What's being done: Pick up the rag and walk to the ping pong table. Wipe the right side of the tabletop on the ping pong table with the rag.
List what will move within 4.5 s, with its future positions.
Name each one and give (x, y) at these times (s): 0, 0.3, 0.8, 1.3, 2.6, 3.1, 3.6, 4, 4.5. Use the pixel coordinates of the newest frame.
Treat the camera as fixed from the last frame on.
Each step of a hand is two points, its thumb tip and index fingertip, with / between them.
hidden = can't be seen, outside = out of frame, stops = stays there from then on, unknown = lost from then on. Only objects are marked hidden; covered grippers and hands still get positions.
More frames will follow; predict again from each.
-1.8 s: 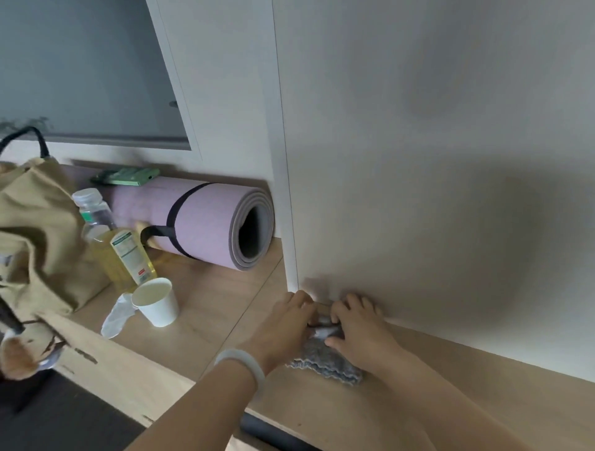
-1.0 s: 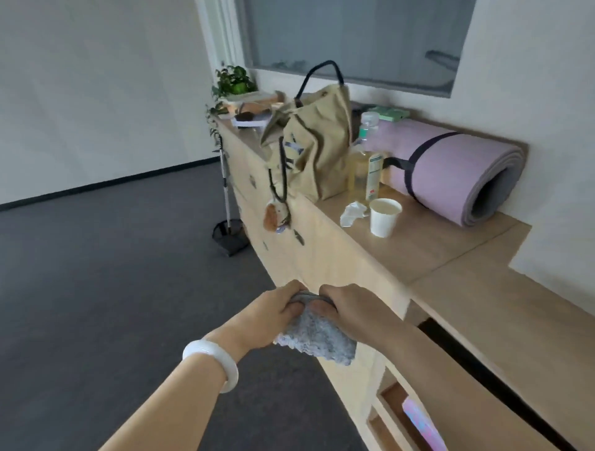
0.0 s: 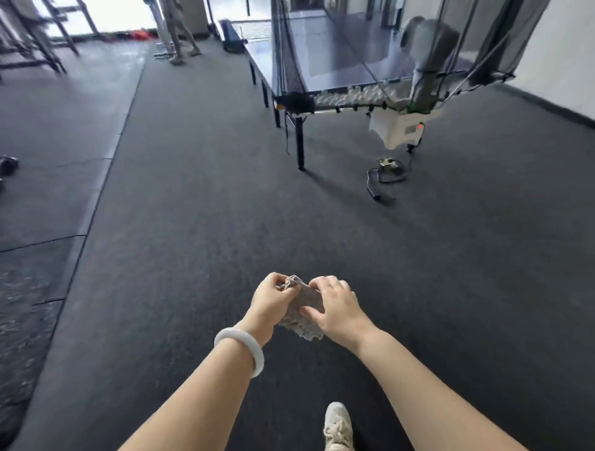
gray cleaning rag: (300, 312) (260, 238) (210, 146) (221, 102) (273, 72) (284, 77) (290, 84) (291, 85) (285, 87)
left hand: (297, 288)/(292, 286) (255, 229)/(247, 227) (210, 144)/(213, 138) (221, 98)/(220, 97) (274, 67)/(274, 66) (286, 70)/(290, 69) (286, 71)/(291, 72) (298, 77)/(307, 74) (297, 74)/(306, 76)
right hand: (301, 305)/(309, 285) (258, 243)/(260, 236) (214, 141)/(213, 142) (220, 100)/(221, 99) (283, 71)/(282, 71) (289, 80)/(294, 80) (295, 81)/(303, 81) (294, 82)/(303, 83) (289, 86)/(298, 87)

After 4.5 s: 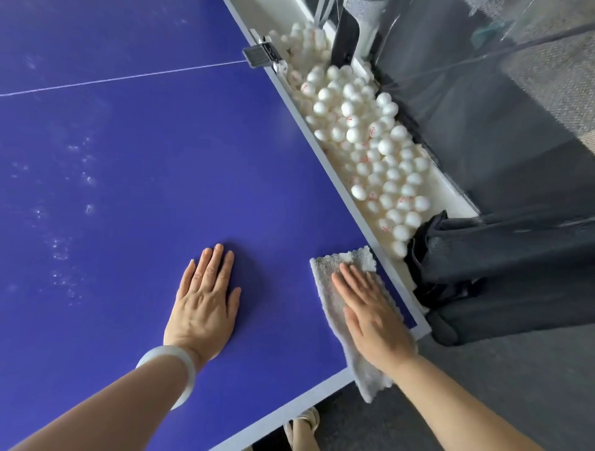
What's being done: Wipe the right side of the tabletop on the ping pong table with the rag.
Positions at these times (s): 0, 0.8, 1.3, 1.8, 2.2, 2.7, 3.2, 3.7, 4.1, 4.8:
gray cleaning rag: (361, 316) (292, 342) (280, 338) (257, 350) (243, 315) (255, 292) (250, 255) (297, 219) (292, 146) (270, 167)
left hand: (234, 286)/(225, 253) (226, 286)/(223, 252) (223, 284)/(223, 251) (188, 267)/(177, 237) (183, 270)/(178, 239) (183, 268)/(179, 243) (186, 269)/(178, 245) (206, 224)/(196, 197) (206, 183)/(194, 172) (206, 176)/(193, 172)
right hand: (346, 303)/(339, 272) (264, 327)/(264, 290) (252, 320)/(260, 282) (224, 337)/(228, 297) (213, 298)/(218, 263) (222, 287)/(221, 254) (220, 249)/(220, 218) (272, 207)/(275, 183) (272, 134)/(274, 112) (244, 161)/(237, 140)

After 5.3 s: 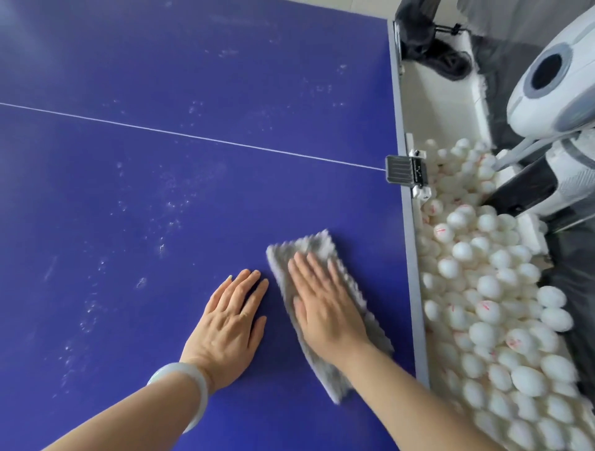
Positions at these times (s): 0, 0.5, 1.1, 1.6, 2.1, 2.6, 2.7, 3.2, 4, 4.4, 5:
gray cleaning rag: (325, 310) (380, 238) (329, 276) (325, 334) (327, 370) (325, 389) (325, 390) (315, 360) outside outside outside
left hand: (261, 315)/(260, 284) (259, 314)/(260, 286) (260, 314)/(260, 286) (259, 313)/(260, 285) (259, 314)/(260, 284) (200, 362)/(205, 328) (186, 377)/(195, 336) (184, 376)/(196, 330) (183, 377)/(195, 331) (183, 377)/(196, 332) outside/(171, 434)
right hand: (300, 293)/(300, 260) (359, 219)/(364, 198) (301, 265)/(292, 236) (297, 315)/(296, 280) (300, 341)/(311, 303) (299, 356)/(309, 315) (301, 357)/(311, 314) (298, 324)/(322, 295) (326, 418)/(346, 369) outside/(259, 440) outside/(320, 448)

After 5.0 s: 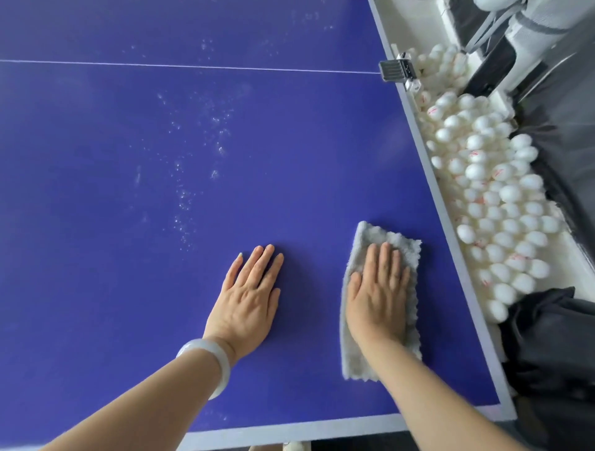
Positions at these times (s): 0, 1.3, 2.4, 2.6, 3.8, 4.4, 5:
gray cleaning rag: (380, 301) (324, 364) (259, 383) (238, 370) (205, 356) (212, 274) (234, 220)
left hand: (273, 287)/(274, 257) (274, 285)/(276, 255) (172, 315)/(186, 282) (166, 317)/(181, 282) (129, 256)/(122, 226) (130, 261)/(127, 236) (126, 257)/(127, 234)
right hand: (360, 273)/(379, 250) (297, 335)/(313, 296) (238, 351)/(273, 322) (212, 350)/(230, 309) (179, 324)/(211, 292) (180, 258)/(177, 232) (209, 195)/(219, 170)

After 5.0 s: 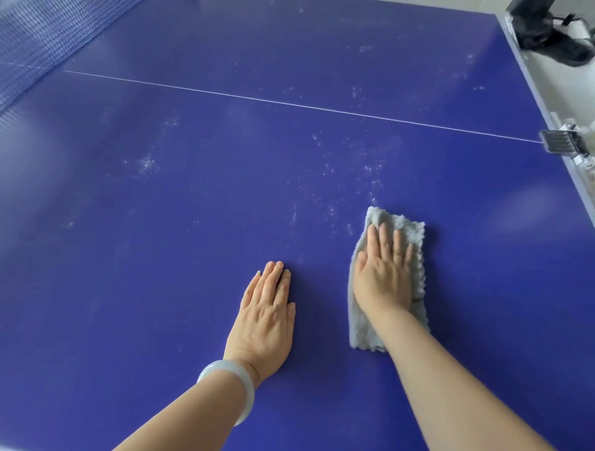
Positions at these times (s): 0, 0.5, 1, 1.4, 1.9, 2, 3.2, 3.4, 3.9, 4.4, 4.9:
gray cleaning rag: (388, 281) (417, 265) (460, 243) (478, 258) (456, 245) (456, 241) (406, 158) (426, 177) (450, 201) (390, 217) (378, 215)
left hand: (287, 301)/(282, 273) (327, 282)/(324, 250) (361, 258)/(356, 235) (360, 258)/(357, 233) (356, 258)/(354, 239) (356, 259)/(357, 240) (384, 228)/(382, 208) (384, 228)/(382, 209) (382, 221)/(378, 204) (365, 205)/(365, 190) (398, 203)/(391, 176)
right hand: (367, 249)/(377, 223) (390, 241)/(393, 213) (437, 220)/(439, 194) (452, 237)/(444, 215) (433, 223)/(432, 200) (430, 218)/(432, 195) (389, 143)/(381, 127) (408, 164)/(394, 150) (428, 182)/(424, 163) (440, 191)/(445, 172) (422, 190)/(443, 173)

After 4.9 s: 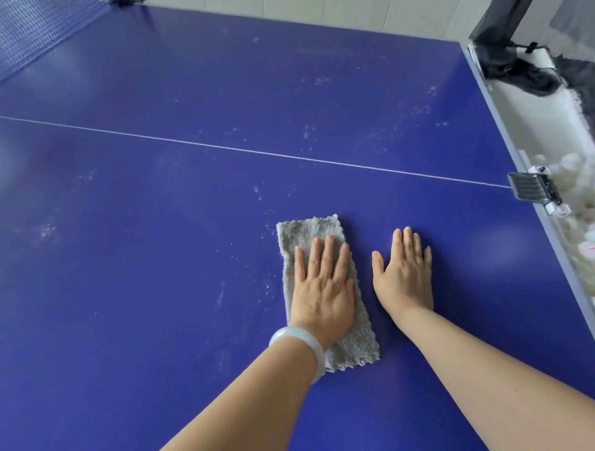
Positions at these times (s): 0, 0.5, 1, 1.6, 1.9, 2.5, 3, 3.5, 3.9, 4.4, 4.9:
gray cleaning rag: (324, 290) (287, 276) (303, 300) (246, 257) (302, 263) (267, 230) (271, 287) (229, 299) (238, 345) (251, 432) outside
left hand: (346, 276)/(338, 241) (310, 262)/(309, 229) (329, 287)/(338, 254) (269, 239)/(265, 206) (335, 261)/(351, 233) (291, 219)/(291, 192) (296, 274)/(294, 241) (253, 284)/(253, 247) (265, 330)/(264, 289) (285, 420)/(283, 365) (277, 440)/(271, 381)
right hand: (378, 253)/(402, 231) (375, 254)/(402, 232) (374, 255)/(402, 231) (357, 221)/(373, 207) (354, 219)/(370, 209) (344, 223)/(367, 207) (346, 223)/(367, 209) (334, 237)/(358, 216) (299, 311)/(326, 281) (291, 315)/(313, 280) (286, 319)/(313, 282)

